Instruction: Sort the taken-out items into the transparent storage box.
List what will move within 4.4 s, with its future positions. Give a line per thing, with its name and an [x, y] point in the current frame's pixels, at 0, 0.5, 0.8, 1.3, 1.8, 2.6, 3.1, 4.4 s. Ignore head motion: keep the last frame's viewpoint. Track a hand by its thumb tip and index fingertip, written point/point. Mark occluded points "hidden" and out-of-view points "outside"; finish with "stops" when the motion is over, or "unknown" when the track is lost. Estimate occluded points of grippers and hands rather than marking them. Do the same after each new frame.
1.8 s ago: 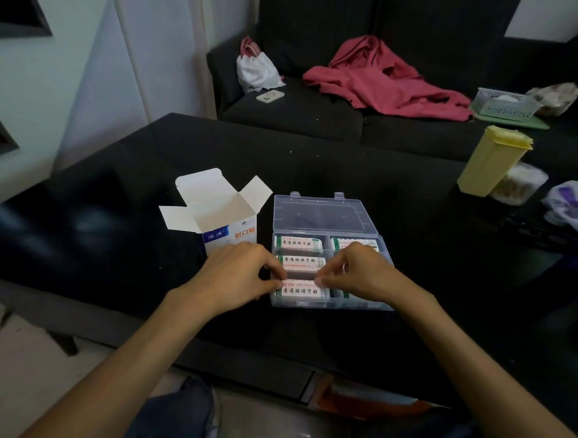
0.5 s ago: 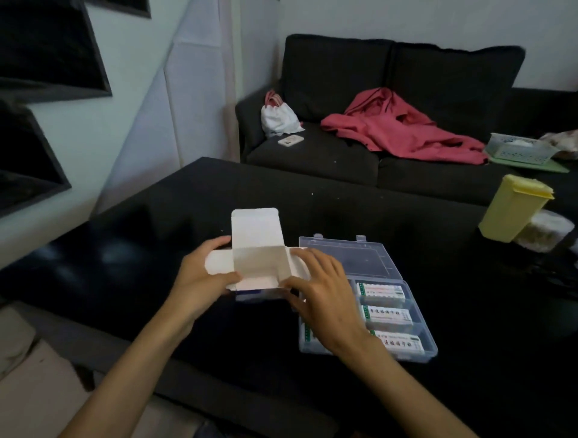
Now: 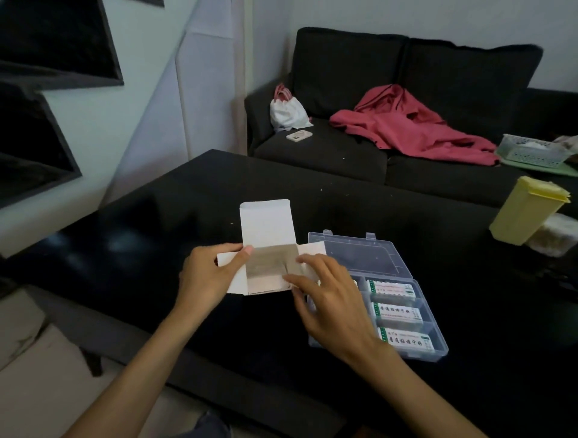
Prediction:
bunch of white and green wrapped bandages: hidden hidden hidden hidden [264, 252] [312, 276] [339, 292] [389, 268]
left hand: [251, 247]/[250, 245] [250, 252]/[249, 249] [250, 249]/[248, 246] [248, 248]/[247, 245] [238, 239]/[235, 238] [307, 252]/[314, 282] [337, 297]/[346, 272] [378, 275]/[384, 262]
right hand: [292, 294]/[286, 279] [260, 290]/[257, 266] [259, 283]/[259, 266] [263, 272]/[261, 254] [280, 248]/[275, 247] [333, 290]/[329, 265] [360, 265]/[355, 272] [405, 266]/[404, 249]

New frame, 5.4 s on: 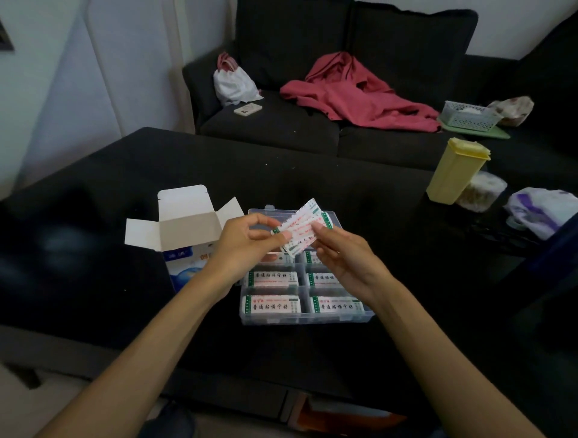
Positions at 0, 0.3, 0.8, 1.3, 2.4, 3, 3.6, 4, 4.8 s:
bunch of white and green wrapped bandages: [303, 228] [298, 233] [310, 240] [320, 242] [330, 278] [334, 279] [333, 279] [332, 279] [324, 280]
left hand: [292, 229]/[285, 222] [272, 222]/[274, 217] [284, 238]/[298, 229] [311, 239]/[317, 227] [316, 267]/[321, 259] [320, 273]/[324, 261] [321, 274]/[326, 263] [321, 273]/[326, 262] [318, 265]/[322, 250]
right hand: [311, 227]/[304, 227] [315, 235]/[309, 230] [322, 235]/[327, 219] [330, 240]/[324, 223] [343, 270]/[341, 262] [358, 256]/[361, 261] [352, 266]/[354, 269] [355, 270]/[361, 266] [346, 256]/[363, 261]

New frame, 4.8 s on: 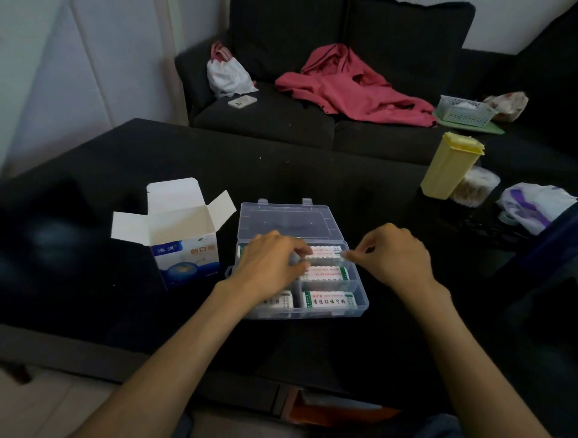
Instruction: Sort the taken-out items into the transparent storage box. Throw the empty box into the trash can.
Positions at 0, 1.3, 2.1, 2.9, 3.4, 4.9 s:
white and blue cardboard bandage box: [182, 236] [200, 252] [200, 243] [185, 230] [186, 229] [152, 212]
white and green wrapped bandage strip: hidden hidden hidden [202, 273] [242, 232] [333, 291]
left hand: [311, 260]/[316, 245] [169, 223]/[169, 225] [158, 220]/[158, 223] [136, 198]/[140, 208] [137, 179]/[122, 167] [333, 286]/[333, 279]
right hand: [340, 251]/[357, 256] [199, 283]/[197, 274] [176, 268]/[181, 243] [211, 257]/[197, 242] [241, 223]/[235, 214] [351, 288]/[353, 287]

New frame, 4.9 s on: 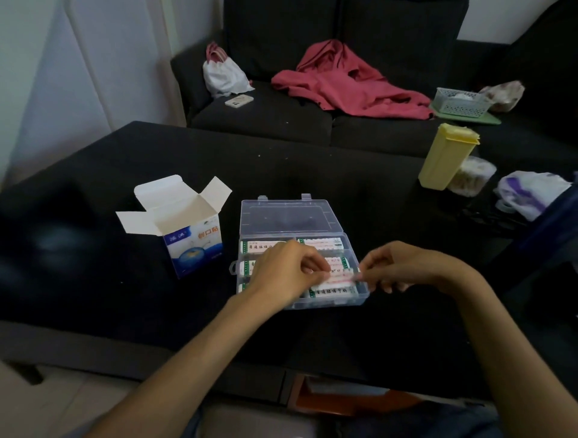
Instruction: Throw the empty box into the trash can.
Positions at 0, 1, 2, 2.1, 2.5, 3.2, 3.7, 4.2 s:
transparent plastic storage box: [298, 259] [298, 259] [298, 259] [297, 262] [298, 262] [298, 263] [301, 275] [290, 246]
white and green wrapped bandage strip: [334, 281] [330, 290] [318, 284] stops
left hand: [334, 275]/[333, 268] [316, 280]/[321, 269] [235, 231]/[232, 223] [239, 231]/[236, 223] [248, 232]/[241, 227] [231, 211]/[244, 218] [260, 294]/[266, 255] [254, 257]/[264, 235]
right hand: [351, 276]/[353, 276] [339, 287]/[341, 278] [335, 226]/[333, 234] [333, 226]/[331, 235] [333, 224]/[331, 221] [355, 198]/[338, 206] [335, 268]/[327, 247] [323, 245]/[321, 235]

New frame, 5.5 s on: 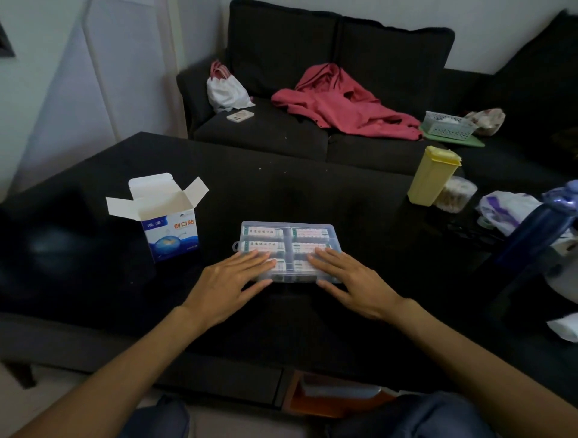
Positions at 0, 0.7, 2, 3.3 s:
white and blue cardboard bandage box: [167, 218] [167, 218] [167, 218] outside
transparent plastic storage box: [289, 251] [288, 245] [287, 222] [176, 266]
left hand: [270, 281]/[272, 253] [265, 282]/[271, 258] [260, 226]/[255, 216] outside
right hand: [318, 282]/[309, 250] [323, 283]/[313, 253] [294, 231]/[293, 224] outside

